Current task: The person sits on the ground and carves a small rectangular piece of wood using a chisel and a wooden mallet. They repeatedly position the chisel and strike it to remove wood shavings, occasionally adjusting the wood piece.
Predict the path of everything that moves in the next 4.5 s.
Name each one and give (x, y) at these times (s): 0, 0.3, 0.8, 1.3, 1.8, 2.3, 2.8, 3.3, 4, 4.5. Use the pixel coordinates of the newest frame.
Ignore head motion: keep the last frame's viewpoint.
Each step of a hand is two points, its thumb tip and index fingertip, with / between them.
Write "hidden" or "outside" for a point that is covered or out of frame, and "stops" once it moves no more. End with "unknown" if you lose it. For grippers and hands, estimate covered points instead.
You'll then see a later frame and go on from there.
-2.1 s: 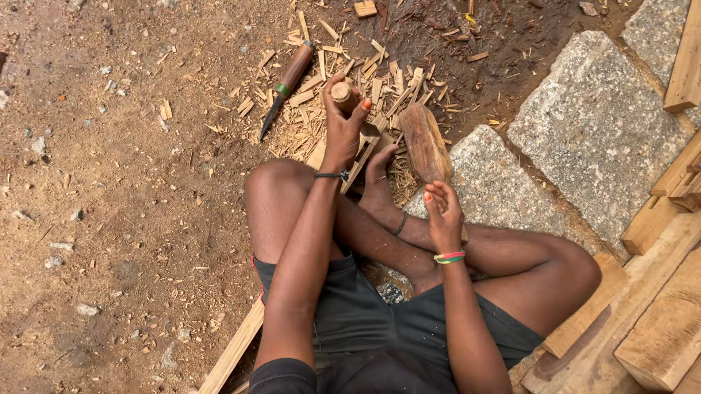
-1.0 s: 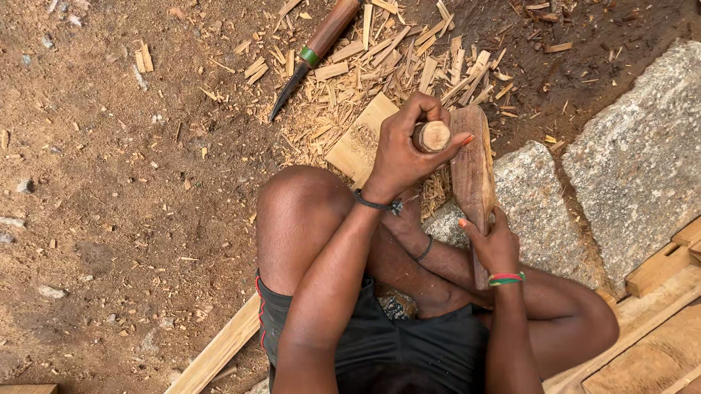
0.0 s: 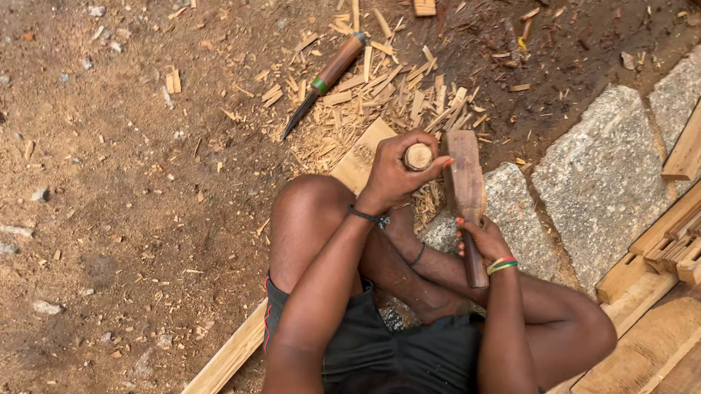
chisel with round wooden handle: (416, 158) (419, 163) (418, 162) (435, 172) (434, 168) (435, 175) (425, 167) (425, 163) (427, 158) hidden
wooden mallet: (468, 197) (474, 197) (476, 197) (475, 193) (475, 192) (475, 193) (476, 195) (603, 199) (671, 230) (531, 198)
left hand: (447, 160)/(433, 153) (444, 164)/(437, 160) (443, 169)/(434, 166) (464, 179)/(448, 172) (459, 178)/(447, 172) (460, 184)/(448, 179) (451, 174)/(443, 173) (448, 169)/(441, 170) (451, 166)/(443, 167) (442, 176)/(439, 159)
right hand: (460, 222)/(463, 219) (457, 218)/(460, 219) (461, 213)/(462, 212) (462, 213)/(465, 212) (462, 215)/(464, 213) (462, 214)/(464, 211) (462, 218)/(468, 209) (513, 250)/(531, 230) (547, 241)/(599, 225) (532, 229)/(591, 181)

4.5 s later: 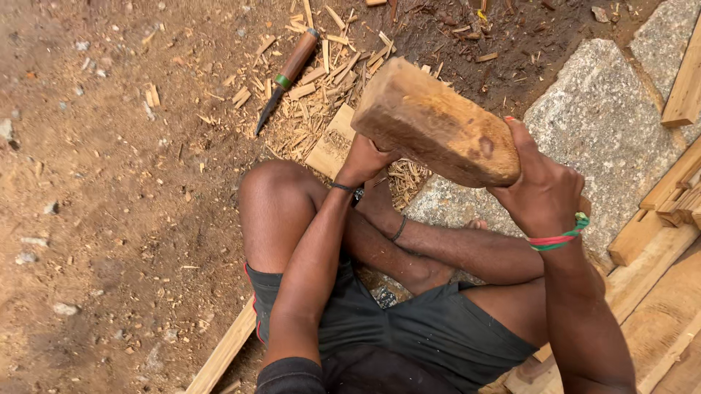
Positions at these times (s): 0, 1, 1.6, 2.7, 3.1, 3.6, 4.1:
chisel with round wooden handle: hidden hidden hidden (346, 140) (377, 137) (375, 137) (369, 140)
wooden mallet: (455, 137) (455, 159) (460, 166) (437, 172) (439, 164) stops
left hand: (403, 151)/(398, 135) (393, 165)/(394, 147) (395, 164)/(391, 143) (371, 130)/(363, 136) (404, 137)/(390, 138) (400, 133)/(391, 137) (387, 134)/(382, 139)
right hand: (479, 176)/(512, 114) (466, 193)/(488, 134) (471, 182)/(480, 135) (436, 193)/(450, 183) (461, 197)/(466, 191) (459, 192)/(461, 187) (479, 176)/(477, 173)

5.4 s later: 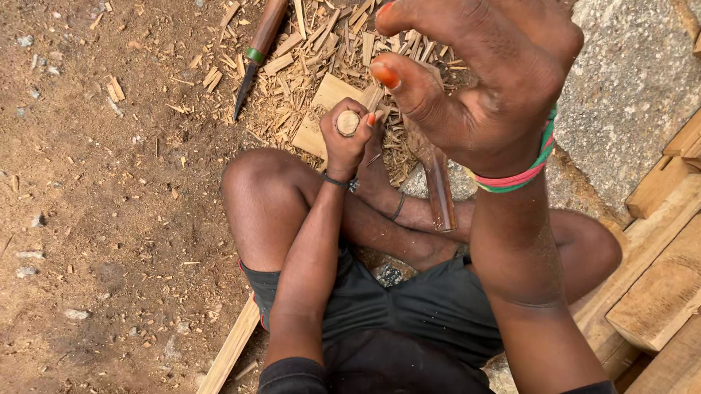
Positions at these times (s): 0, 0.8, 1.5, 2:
chisel with round wooden handle: (348, 124) (358, 116) (366, 110) hidden
left hand: (373, 114)/(366, 120) (382, 121)/(370, 102) (393, 111)/(386, 99) (409, 120)/(397, 108)
right hand: (391, 69)/(397, 26) (286, 122)/(328, 111) (344, 93)/(344, 71) (321, 92)/(352, 105)

